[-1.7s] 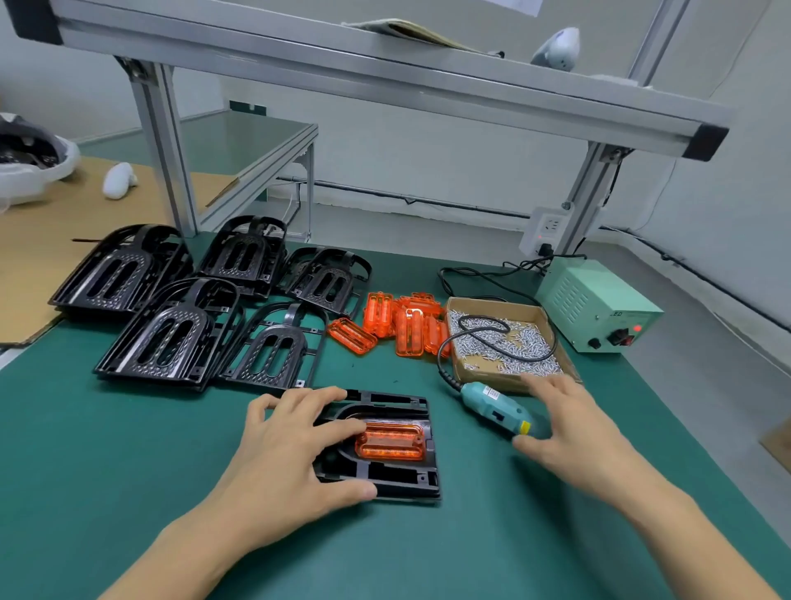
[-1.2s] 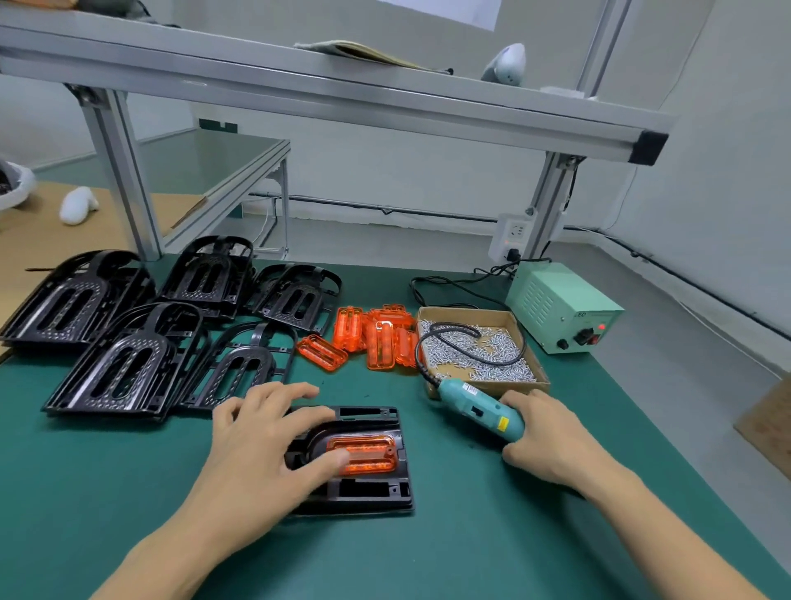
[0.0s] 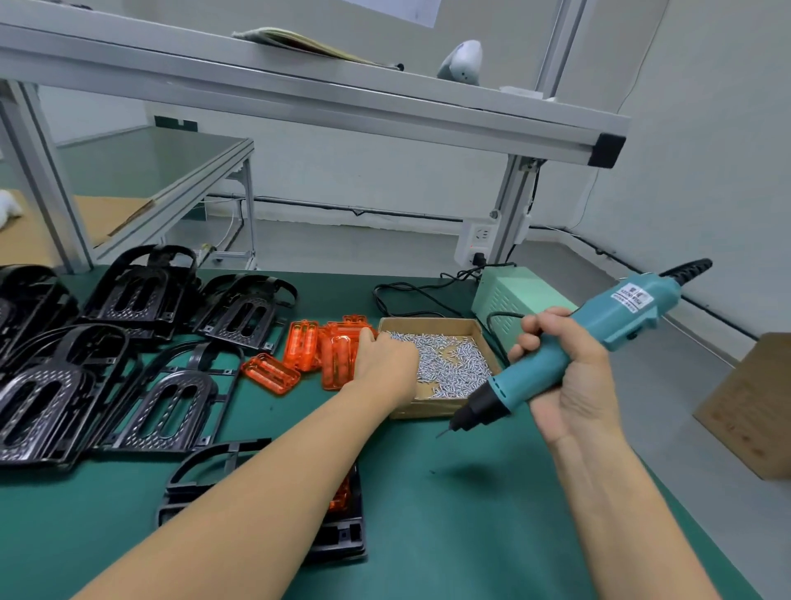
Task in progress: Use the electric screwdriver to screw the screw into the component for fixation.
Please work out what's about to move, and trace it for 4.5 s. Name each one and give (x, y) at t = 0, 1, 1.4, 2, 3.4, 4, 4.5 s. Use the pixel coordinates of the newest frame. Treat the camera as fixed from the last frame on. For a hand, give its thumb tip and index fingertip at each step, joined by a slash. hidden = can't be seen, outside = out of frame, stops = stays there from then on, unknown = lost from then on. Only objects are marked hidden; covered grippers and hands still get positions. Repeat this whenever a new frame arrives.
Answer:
teal electric screwdriver: (569, 350) (580, 351) (574, 348) (527, 347) (480, 359) (437, 355) (357, 333)
orange reflector: (340, 495) (340, 495) (340, 495) (340, 495) (314, 494) (324, 492) (325, 492)
small silver screw: hidden hidden (348, 387) (329, 416) (325, 474) (321, 494) (302, 503)
left hand: (408, 373)/(408, 377) (409, 354)/(412, 352) (348, 401)/(359, 385) (326, 427)/(336, 412) (326, 545)/(333, 485) (336, 550)/(350, 490) (333, 548)/(349, 491)
right hand: (527, 318)/(554, 317) (539, 319)/(570, 319) (544, 307)/(570, 311) (492, 306)/(517, 308) (438, 341)/(453, 336) (384, 353)/(397, 346) (299, 374)/(303, 359)

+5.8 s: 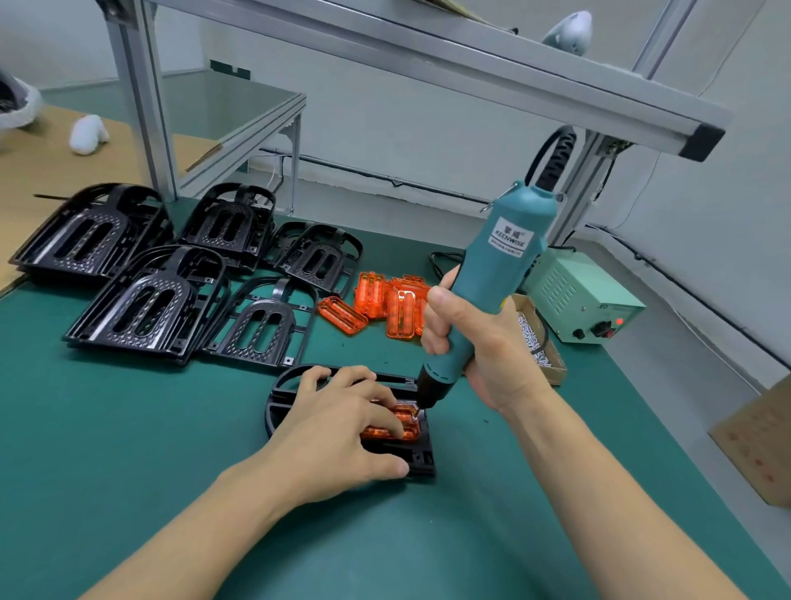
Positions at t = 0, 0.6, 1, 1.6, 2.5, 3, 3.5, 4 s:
teal electric screwdriver: (487, 287) (514, 298) (513, 288) (670, 273) (717, 318) (714, 323) (699, 318) (690, 321)
left hand: (418, 462)/(413, 430) (420, 458)/(415, 430) (421, 458)/(418, 425) (464, 349)/(468, 321) (466, 312)/(467, 325) (500, 322)/(486, 330) (473, 334)/(466, 336) (473, 323)/(469, 332)
right hand: (420, 296)/(443, 314) (449, 299)/(466, 308) (448, 290)/(465, 302) (637, 228)/(659, 244) (709, 269)/(723, 293) (696, 280)/(714, 300) (659, 285)/(679, 294) (639, 289)/(662, 295)

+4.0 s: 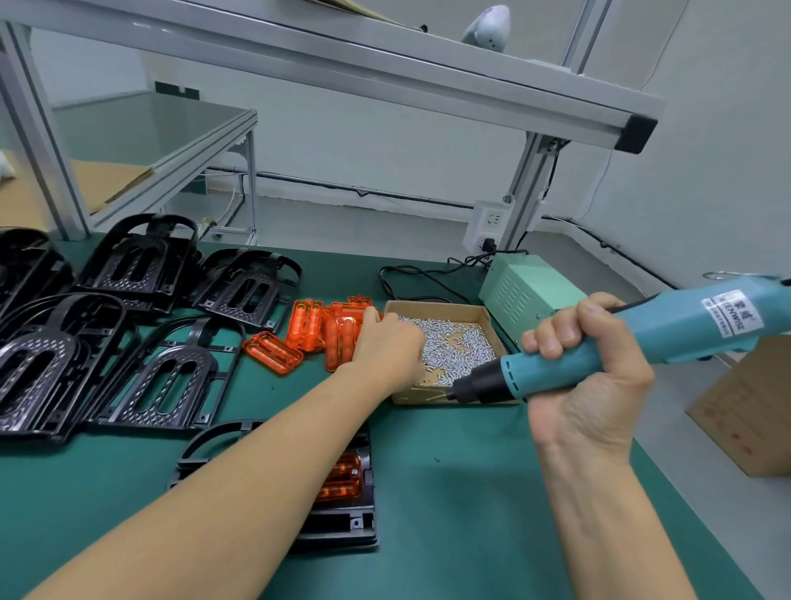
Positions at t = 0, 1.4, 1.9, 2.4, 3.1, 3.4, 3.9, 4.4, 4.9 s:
teal electric screwdriver: (630, 340) (568, 349) (563, 351) (521, 356) (330, 367) (313, 357) (119, 347) (47, 373) (33, 395)
orange reflector: (339, 478) (339, 478) (339, 478) (339, 478) (322, 476) (324, 477) (320, 478) stops
small silver screw: hidden (345, 415) (350, 421) (318, 433) hidden hidden hidden hidden hidden
left hand: (420, 346)/(417, 356) (340, 431)/(359, 410) (350, 430)/(360, 416) (304, 437)/(298, 371) (293, 550)/(295, 417) (297, 543)/(296, 416) (292, 547)/(277, 409) (285, 554)/(275, 417) (286, 551)/(269, 421)
right hand: (573, 306)/(597, 312) (561, 289)/(576, 305) (539, 302)/(552, 315) (500, 310)/(515, 320) (344, 334)/(351, 335) (325, 334)/(343, 337) (226, 340)/(244, 345) (202, 355)/(219, 337) (198, 396)/(203, 373)

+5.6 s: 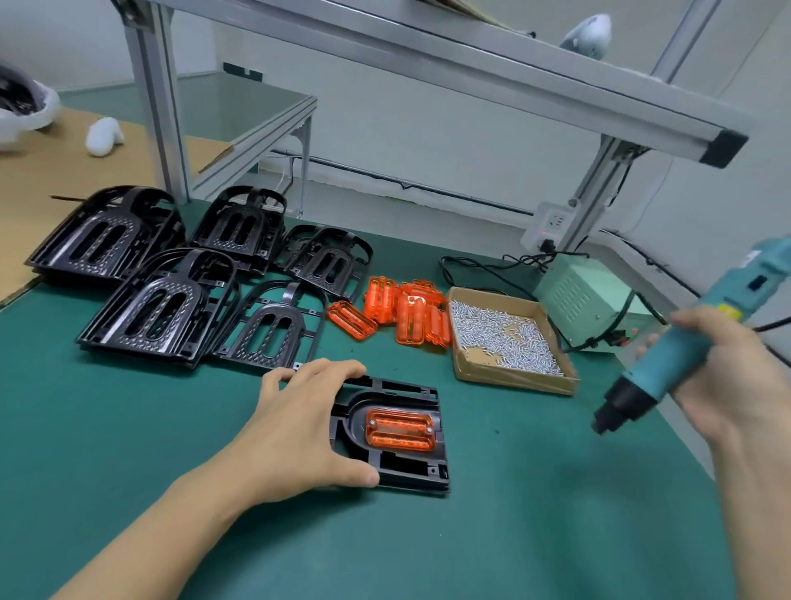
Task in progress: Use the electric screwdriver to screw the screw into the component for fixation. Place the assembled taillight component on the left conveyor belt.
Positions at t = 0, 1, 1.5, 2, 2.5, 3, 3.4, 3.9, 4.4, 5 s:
teal electric screwdriver: (692, 340) (600, 429) (602, 408) stops
black plastic bracket: (373, 432) (373, 430) (378, 434) (360, 340) (147, 288) outside outside outside outside outside
orange reflector: (400, 430) (400, 431) (404, 435) (376, 359) (152, 319) outside outside outside outside outside
small silver screw: (429, 430) (435, 436) (440, 448) (399, 385) (143, 347) hidden hidden hidden hidden hidden
left hand: (383, 477)/(370, 359) (384, 485)/(395, 352) (374, 484)/(417, 345) (319, 370)/(315, 244) (122, 315)/(6, 228) outside outside outside outside (15, 288)/outside
right hand: (663, 315)/(679, 313) (599, 391)/(620, 412) (430, 399)/(433, 336) (392, 332)/(389, 285) (174, 294)/(183, 242) outside outside outside outside (133, 297)/(129, 235)

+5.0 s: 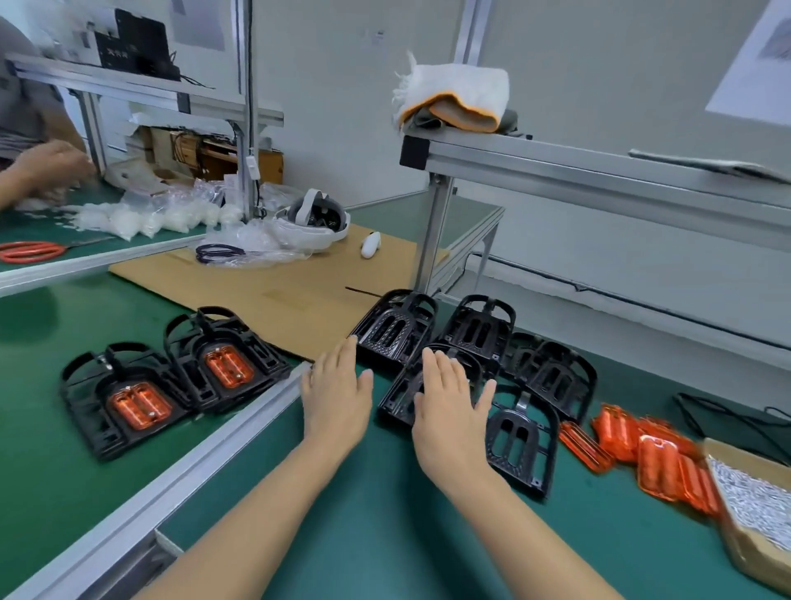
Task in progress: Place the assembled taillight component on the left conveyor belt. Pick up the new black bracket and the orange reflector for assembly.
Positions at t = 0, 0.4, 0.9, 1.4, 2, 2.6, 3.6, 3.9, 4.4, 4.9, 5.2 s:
black plastic bracket: (556, 377) (556, 377) (556, 377) (563, 369) (563, 359) (654, 424) (663, 597) stops
orange reflector: (660, 466) (660, 466) (660, 466) (660, 466) (660, 466) hidden (660, 467) (651, 461) (678, 463) (713, 493) (720, 531)
left hand: (362, 363)/(347, 327) (505, 423)/(510, 392) (541, 412)/(536, 394) (533, 414)/(527, 384) (533, 412)/(527, 381) (633, 471)/(617, 345) outside/(656, 503) (672, 576)/(648, 487) (665, 464)/(651, 424) (697, 493)/(706, 474) (645, 481)/(675, 469)
right hand: (428, 386)/(435, 338) (523, 422)/(536, 372) (568, 418)/(562, 379) (552, 399)/(543, 377) (554, 369)/(556, 359) (716, 439)/(713, 444) (660, 441)/(682, 427) (638, 436)/(661, 431) (689, 437)/(681, 436) (745, 534)/(717, 506) (742, 574)/(744, 559)

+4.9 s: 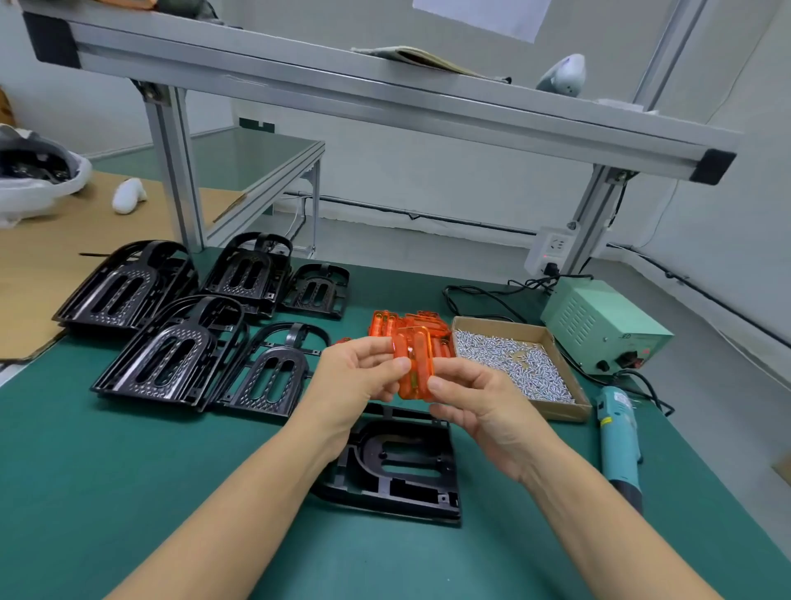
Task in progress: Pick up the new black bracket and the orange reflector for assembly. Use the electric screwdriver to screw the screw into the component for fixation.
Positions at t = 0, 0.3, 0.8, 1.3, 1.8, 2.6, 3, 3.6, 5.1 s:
teal electric screwdriver: (619, 445) (619, 445) (619, 445) (619, 445) (619, 445) (619, 451) (629, 451) (715, 406) (656, 340)
orange reflector: (414, 361) (423, 390) (406, 450) (411, 460) (412, 461) (433, 465) stops
left hand: (407, 365)/(413, 347) (374, 369)/(391, 351) (381, 416)/(397, 412) (382, 429)/(397, 417) (402, 430)/(405, 430) (498, 376)/(497, 379) (508, 379)/(508, 385) (510, 361)/(517, 362) (445, 404)/(454, 390)
right hand: (428, 386)/(415, 371) (439, 416)/(433, 405) (421, 464)/(407, 459) (439, 455)/(428, 430) (437, 448)/(432, 422) (581, 430)/(628, 414) (599, 449)/(640, 444) (671, 389)/(664, 382) (623, 286)/(642, 297)

